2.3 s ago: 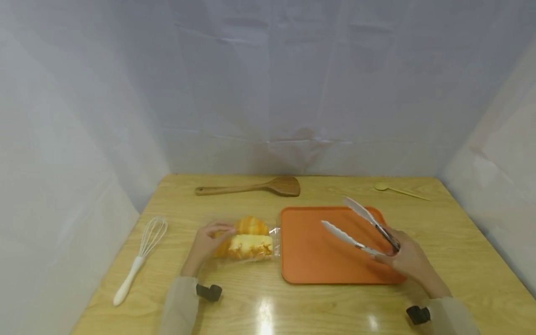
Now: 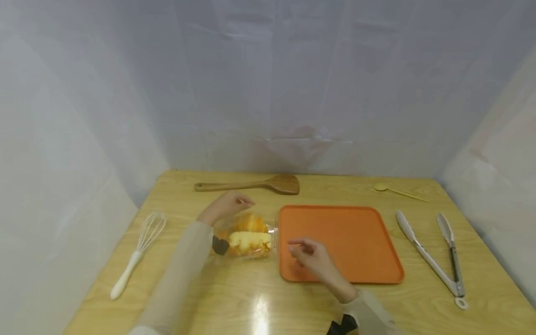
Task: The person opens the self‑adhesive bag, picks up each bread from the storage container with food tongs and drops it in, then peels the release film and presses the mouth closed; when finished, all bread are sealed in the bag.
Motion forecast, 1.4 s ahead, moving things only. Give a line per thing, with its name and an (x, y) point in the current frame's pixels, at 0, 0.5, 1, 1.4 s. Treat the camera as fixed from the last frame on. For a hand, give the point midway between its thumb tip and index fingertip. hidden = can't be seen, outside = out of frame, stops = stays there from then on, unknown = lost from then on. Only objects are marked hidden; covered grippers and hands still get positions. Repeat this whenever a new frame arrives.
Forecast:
clear plastic bag of bread: (245, 237) (248, 237) (249, 237) (247, 226)
left hand: (246, 204) (256, 212) (255, 212) (239, 190)
right hand: (283, 242) (256, 250) (253, 254) (264, 230)

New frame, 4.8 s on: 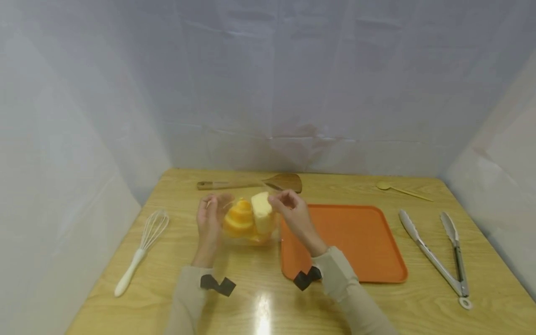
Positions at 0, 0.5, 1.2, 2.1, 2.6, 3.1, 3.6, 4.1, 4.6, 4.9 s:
clear plastic bag of bread: (250, 217) (251, 216) (246, 215) (244, 208) (244, 215) (245, 216) (247, 215) (247, 216) (246, 217) (263, 213)
left hand: (211, 197) (211, 196) (205, 192) (198, 187) (203, 192) (203, 193) (209, 190) (203, 190) (204, 190) (210, 191)
right hand: (265, 199) (272, 195) (267, 195) (269, 195) (267, 203) (269, 194) (270, 194) (275, 196) (254, 192) (210, 194)

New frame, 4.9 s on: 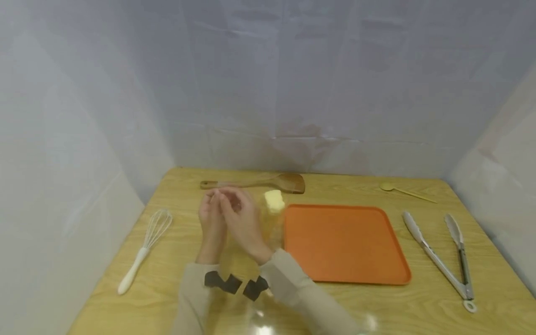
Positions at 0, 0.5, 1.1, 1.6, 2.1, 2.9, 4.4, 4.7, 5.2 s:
clear plastic bag of bread: (267, 213) (266, 211) (266, 211) (266, 211) (268, 213) (270, 213) (273, 211) (273, 213) (246, 229)
right hand: (215, 193) (217, 186) (217, 187) (216, 188) (220, 185) (222, 186) (224, 188) (224, 191) (230, 184)

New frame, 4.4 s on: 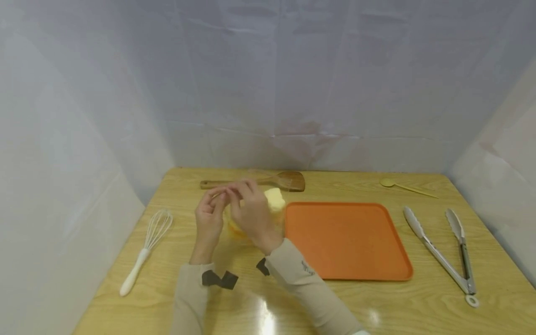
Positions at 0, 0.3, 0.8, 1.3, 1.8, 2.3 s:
clear plastic bag of bread: (273, 210) (273, 212) (247, 228) (246, 227) (253, 217) (251, 216)
thin clear release film strip: hidden hidden hidden hidden (257, 184) (283, 177)
right hand: (223, 188) (224, 191) (230, 184) (233, 184) (279, 167) (315, 165)

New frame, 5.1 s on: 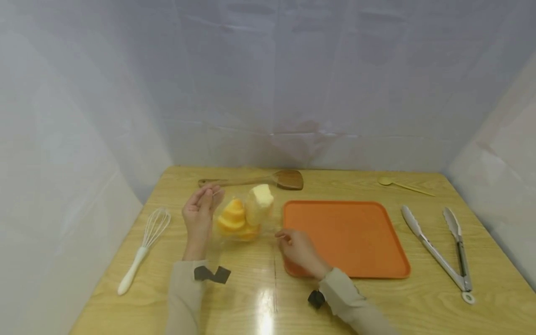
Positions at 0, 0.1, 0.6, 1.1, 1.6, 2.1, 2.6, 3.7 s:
right hand: (270, 236) (273, 236) (274, 190) (270, 188) (275, 189) (274, 190) (276, 188) (279, 193)

